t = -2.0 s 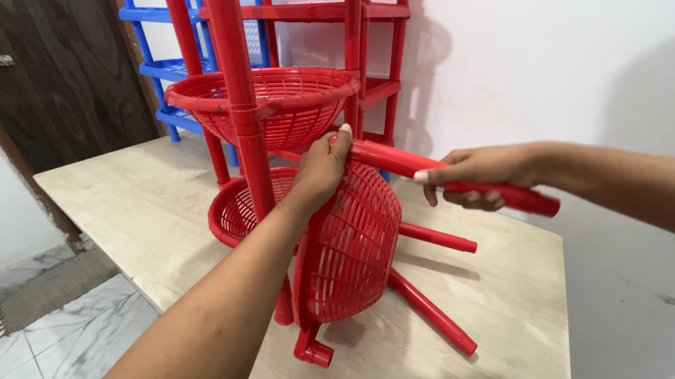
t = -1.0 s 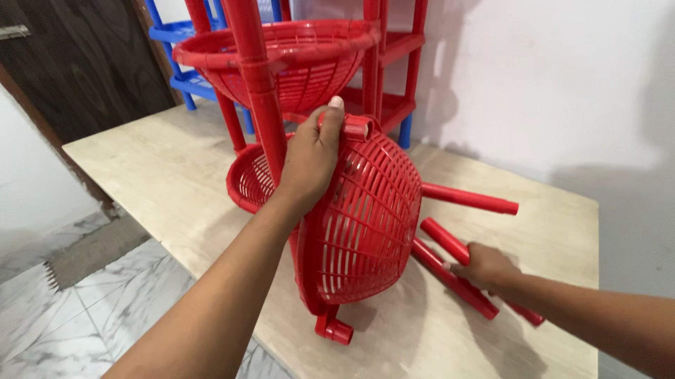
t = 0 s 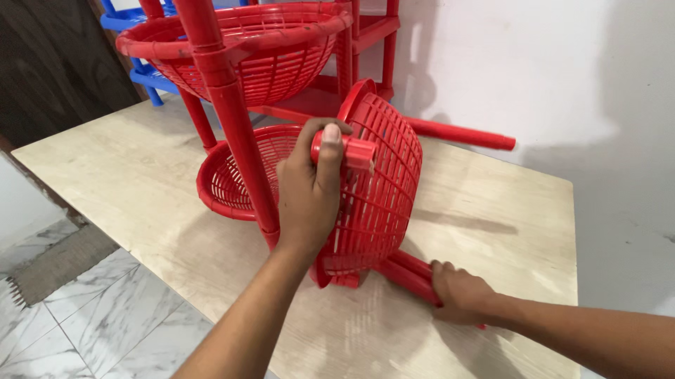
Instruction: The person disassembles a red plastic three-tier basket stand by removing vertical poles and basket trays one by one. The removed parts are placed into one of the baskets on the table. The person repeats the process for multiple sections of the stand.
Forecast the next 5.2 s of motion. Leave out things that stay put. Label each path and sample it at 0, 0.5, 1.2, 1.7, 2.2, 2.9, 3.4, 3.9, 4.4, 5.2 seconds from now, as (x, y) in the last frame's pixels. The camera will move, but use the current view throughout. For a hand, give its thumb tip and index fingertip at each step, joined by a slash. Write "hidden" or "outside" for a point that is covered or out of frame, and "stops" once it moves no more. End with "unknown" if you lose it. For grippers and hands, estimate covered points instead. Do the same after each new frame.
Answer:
red round plastic basket: (369, 184) (369, 178) (384, 195) (365, 203) (375, 201) (388, 202) (378, 200) (380, 200) (375, 198) (368, 194)
red plastic pole: (432, 280) (607, 153) (549, 196) (451, 271) (454, 277) stops
red plastic pole: (411, 282) (564, 181) (531, 217) (439, 278) (431, 284) stops
red plastic pole: (460, 134) (495, 112) (491, 126) (489, 195) (498, 207) (497, 188) (470, 169) (484, 187) (468, 172) (446, 263)
left hand: (330, 129)/(344, 137) (305, 190)/(315, 151) (397, 178)/(388, 168) (400, 217)/(393, 211) (400, 222)/(398, 217) (402, 154)/(380, 190) (384, 148)/(363, 185) (387, 153)/(366, 191) (380, 148)/(360, 187) (371, 143)/(354, 182)
right hand: (439, 310)/(438, 271) (551, 169)/(553, 156) (517, 184)/(518, 205) (431, 292)/(458, 260) (453, 211)/(472, 193) (447, 165)/(458, 182) (470, 145)/(472, 191) (472, 143)/(458, 193) (470, 165)/(472, 179) (411, 282)/(448, 253)

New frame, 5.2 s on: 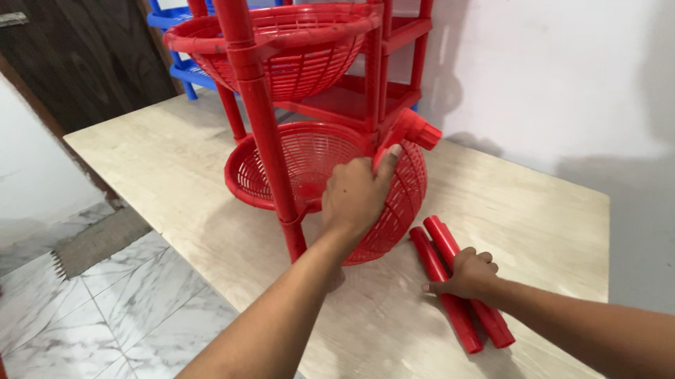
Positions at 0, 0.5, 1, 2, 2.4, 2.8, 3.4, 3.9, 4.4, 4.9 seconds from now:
red round plastic basket: (390, 200) (390, 220) (421, 244) (423, 249) (449, 212) (487, 177) (483, 185) stops
red plastic pole: (475, 292) (509, 278) (549, 180) (487, 191) (487, 191) (487, 191) (487, 191) hidden hidden hidden
red plastic pole: (446, 292) (491, 281) (526, 189) (465, 180) (465, 180) (465, 180) (465, 180) hidden hidden hidden
red plastic pole: (466, 276) (502, 276) (537, 184) (480, 182) (480, 182) (480, 182) (480, 182) hidden hidden hidden
red tiered basket stand: (285, 105) (285, 105) (285, 105) (285, 105) (285, 105) (285, 105) (261, 114) (141, 125) (148, 122) (136, 118)
red plastic pole: (233, 21) (233, 21) (233, 21) (233, 21) (233, 21) (233, 21) (233, 21) outside outside outside
left hand: (396, 148)/(375, 186) (439, 241)/(421, 236) (486, 318)/(464, 301) (386, 288)/(344, 290) (379, 217)/(372, 229) (354, 234)/(345, 241) (240, 114)/(176, 108) (261, 92)/(267, 104) (260, 106)/(252, 98) (253, 112)/(240, 111)
right hand: (427, 291)/(467, 265) (472, 268)/(502, 255) (508, 189)/(514, 187) (478, 224)/(493, 211) (515, 236)/(510, 238) (519, 204)/(519, 205) outside outside outside outside

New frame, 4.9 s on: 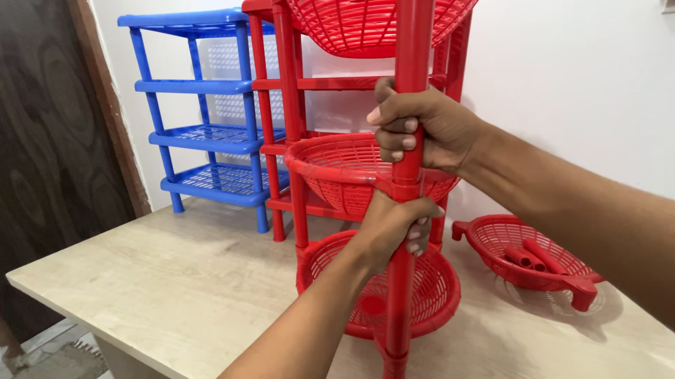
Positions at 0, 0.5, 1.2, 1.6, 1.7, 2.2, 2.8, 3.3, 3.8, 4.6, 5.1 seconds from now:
red tiered basket stand: (373, 221) (374, 222) (387, 222) (366, 222) (369, 223) (377, 234) (368, 225) (357, 227) (348, 223) stops
red round plastic basket: (378, 23) (381, 24) (392, 27) (368, 29) (372, 30) (384, 29) (387, 28) (369, 41) (358, 40) (352, 26) (359, 26)
red plastic pole: (411, 84) (404, 88) (416, 85) (410, 86) (415, 87) (292, 90) (261, 77) (257, 87) (248, 86) (248, 71) (263, 71)
red plastic pole: hidden hidden hidden hidden hidden (508, 75) (496, 83) (453, 96) (436, 98) (418, 89) (401, 91)
left hand: (439, 210)/(422, 210) (427, 192)/(423, 206) (440, 187)/(433, 201) (443, 180)/(437, 185) (441, 187)/(431, 195) (338, 212)/(321, 217) (323, 192)/(298, 194) (468, 199)/(462, 207) (451, 189)/(443, 198) (435, 204)/(414, 210) (420, 200)/(405, 211)
right hand: (374, 115)/(410, 107) (367, 102)/(402, 114) (388, 88)/(390, 101) (374, 72)/(389, 90) (393, 51)/(393, 89) (482, 98)/(499, 109) (452, 92)/(464, 118) (429, 65)/(441, 104) (405, 87)/(430, 101) (391, 66)/(395, 92) (371, 87)/(409, 109)

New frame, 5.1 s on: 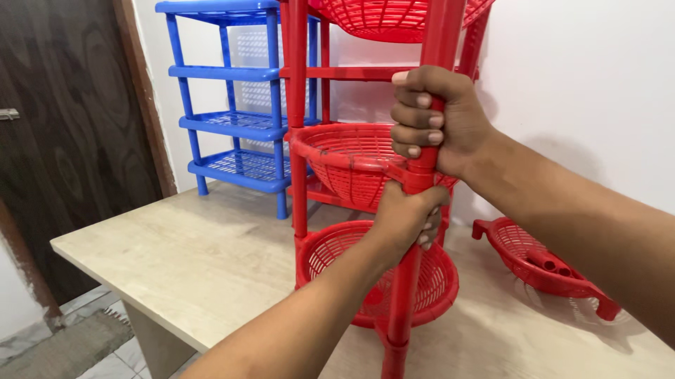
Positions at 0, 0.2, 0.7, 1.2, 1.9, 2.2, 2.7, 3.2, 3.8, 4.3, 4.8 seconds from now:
red tiered basket stand: (371, 216) (376, 216) (382, 217) (375, 214) (390, 216) (378, 216) (364, 216) (370, 213) (365, 213) (351, 210) (335, 206)
red round plastic basket: (395, 17) (400, 17) (409, 0) outside (416, 5) (409, 9) (390, 27) (396, 18) (486, 14) (585, 22) outside
red plastic pole: hidden hidden hidden hidden (545, 67) (506, 80) (451, 87) (433, 84) (440, 79) (462, 66) (559, 61)
red plastic pole: (297, 61) (304, 60) (298, 50) (289, 48) (394, 77) (432, 76) hidden hidden (584, 70) outside outside
red plastic pole: (436, 84) (433, 84) (445, 62) (434, 68) (286, 65) (285, 64) (284, 73) (303, 65) (391, 62) (425, 121) (455, 174)
left hand: (447, 196)/(430, 206) (446, 194)/(433, 205) (468, 201)/(455, 205) (458, 181)/(442, 193) (307, 165)/(303, 169) (304, 183)/(318, 201) (469, 187)/(449, 198) (447, 181)/(440, 193) (456, 182)/(445, 195) (447, 178)/(440, 189) (421, 176)/(411, 183)
right hand: (404, 79)/(442, 103) (398, 82)/(428, 101) (402, 32)/(415, 44) (477, 40)/(448, 78) (506, 78)/(519, 98) (463, 78)/(470, 106) (417, 73)/(449, 111) (400, 94)/(420, 108) (410, 97)/(423, 109) (436, 83)/(436, 92) (534, 47)/(547, 52)

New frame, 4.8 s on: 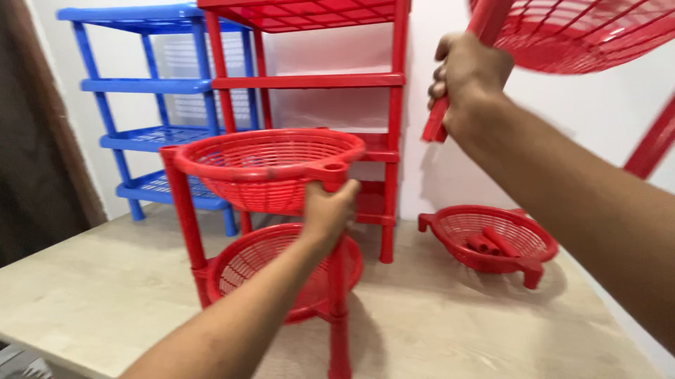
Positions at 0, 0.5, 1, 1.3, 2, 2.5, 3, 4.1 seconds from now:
red round plastic basket: (580, 29) (496, 124) (439, 244) (435, 266) (435, 273) stops
red plastic pole: (464, 68) (518, 142) (541, 191) (550, 210) (544, 221) (537, 229) (542, 220) (539, 226)
red plastic pole: (652, 142) (597, 224) (555, 289) (534, 294) (511, 278) stops
red plastic pole: (384, 179) (415, 223) (417, 371) (418, 373) (421, 369) (422, 367) (424, 362) (439, 370)
left hand: (356, 182)/(347, 190) (337, 193)/(301, 219) (402, 184)/(381, 192) (421, 191)/(395, 216) (449, 174)/(438, 188) (446, 175)/(435, 188) (447, 173)/(442, 191) (452, 177)/(443, 194)
right hand: (442, 56)/(452, 61) (484, 163)/(511, 162) (508, 194)/(537, 214) (531, 214)/(563, 228) (497, 235)/(495, 237) (495, 233)/(478, 219) (498, 188)/(505, 229) (525, 210)/(539, 247)

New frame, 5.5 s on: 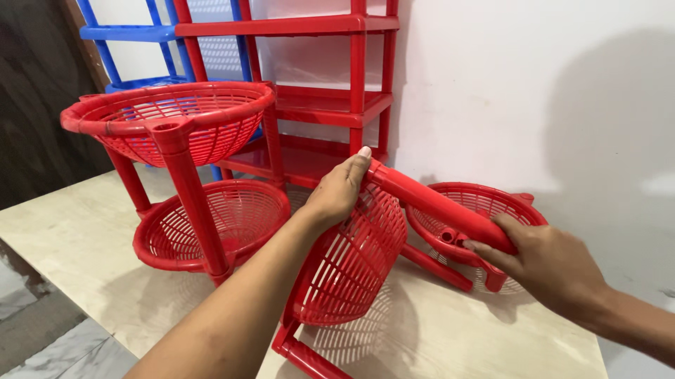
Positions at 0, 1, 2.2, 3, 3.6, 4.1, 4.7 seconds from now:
red round plastic basket: (350, 256) (342, 262) (323, 244) (328, 254) stops
red plastic pole: (464, 219) (479, 232) (451, 219) (451, 219) hidden hidden hidden
red plastic pole: (436, 267) (447, 263) (457, 176) (449, 202) (445, 242) (432, 226) (448, 238)
red plastic pole: (314, 361) outside (366, 332) (407, 268) (407, 266) (405, 260) (405, 256)
left hand: (367, 150)/(368, 155) (328, 167)/(353, 186) (294, 156)/(324, 179) (342, 142)/(318, 140) (343, 148)/(353, 178) stops
right hand: (474, 248)/(498, 235) (483, 232)/(485, 234) (442, 183)/(454, 192) (413, 190)/(418, 200) (371, 210)/(398, 232) (379, 222)/(402, 199) (407, 186)/(418, 234)

